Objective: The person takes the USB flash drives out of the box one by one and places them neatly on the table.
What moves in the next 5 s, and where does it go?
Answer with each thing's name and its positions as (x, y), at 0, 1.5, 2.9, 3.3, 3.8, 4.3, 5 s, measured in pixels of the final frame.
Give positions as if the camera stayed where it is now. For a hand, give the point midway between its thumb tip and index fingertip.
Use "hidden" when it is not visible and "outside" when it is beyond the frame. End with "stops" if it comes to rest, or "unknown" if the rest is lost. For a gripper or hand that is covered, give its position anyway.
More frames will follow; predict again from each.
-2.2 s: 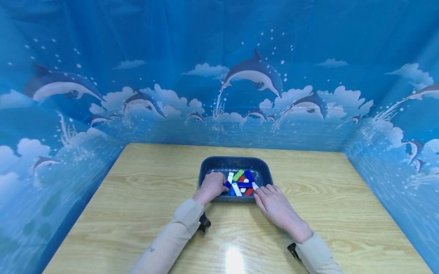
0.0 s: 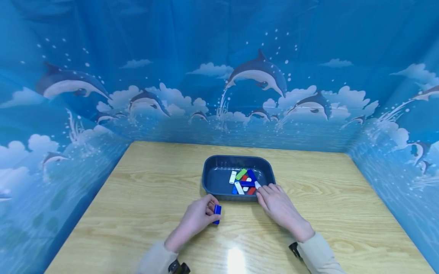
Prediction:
left hand: (218, 212) (210, 188) (232, 176) (231, 178) (229, 181) (229, 181) (232, 175)

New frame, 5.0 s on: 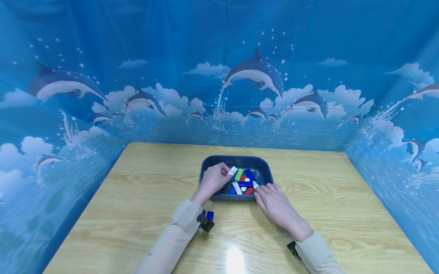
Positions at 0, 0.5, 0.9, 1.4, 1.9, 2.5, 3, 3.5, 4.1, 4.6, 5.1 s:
white USB flash drive: (233, 171) (229, 177) (225, 185) (224, 195) (222, 212) (219, 219) stops
left hand: (230, 175) (229, 176) (225, 182) (223, 193) (222, 210) (222, 215) (221, 219) (215, 187) (229, 175) (234, 187) (234, 189)

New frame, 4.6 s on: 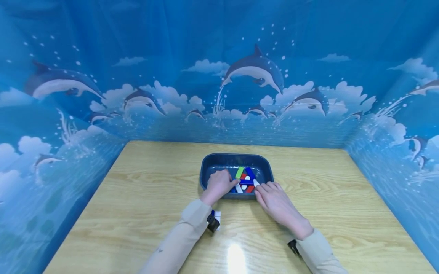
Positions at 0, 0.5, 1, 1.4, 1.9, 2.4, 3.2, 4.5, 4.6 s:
white USB flash drive: (238, 187) (236, 185) (234, 178) (233, 175) (231, 176) (229, 193) (228, 218) (226, 220) (225, 221)
left hand: (234, 185) (234, 187) (233, 175) (234, 175) (232, 173) (229, 190) (231, 215) (228, 217) (227, 214)

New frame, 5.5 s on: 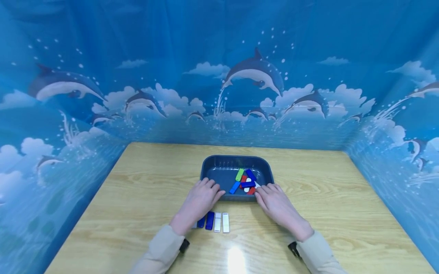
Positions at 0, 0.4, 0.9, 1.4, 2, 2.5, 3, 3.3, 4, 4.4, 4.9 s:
dark blue USB flash drive: (248, 184) (248, 184) (248, 184) (248, 184) (245, 185) (247, 177) (251, 178) (248, 193) (235, 219) (234, 222) (233, 222)
right hand: (255, 194) (255, 194) (253, 194) (247, 181) (245, 185) (245, 177) (250, 176) (248, 190) (234, 219) (232, 221) (236, 210)

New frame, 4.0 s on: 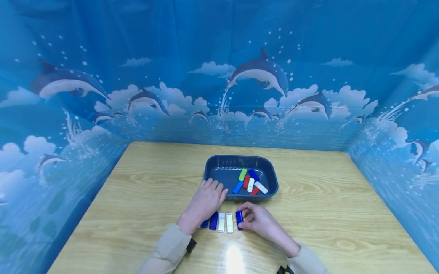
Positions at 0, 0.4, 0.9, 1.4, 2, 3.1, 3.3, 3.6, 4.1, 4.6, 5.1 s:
light blue USB flash drive: (237, 187) (237, 187) (237, 187) (237, 187) (237, 188) (238, 184) (239, 180) (242, 177) (248, 186) (251, 212) (249, 221)
right hand: (238, 219) (236, 221) (241, 210) (253, 183) (238, 183) (238, 184) (240, 181) (243, 177) (248, 186) (251, 213) (249, 221)

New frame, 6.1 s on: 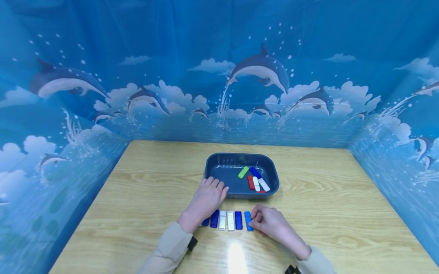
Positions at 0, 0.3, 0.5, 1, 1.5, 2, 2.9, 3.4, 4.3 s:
dark blue USB flash drive: (255, 173) (255, 173) (255, 173) (255, 173) (254, 170) (253, 171) (250, 167) (257, 171) (261, 207)
right hand: (250, 222) (249, 222) (253, 212) (260, 177) (255, 171) (256, 174) (251, 170) (258, 172) (262, 208)

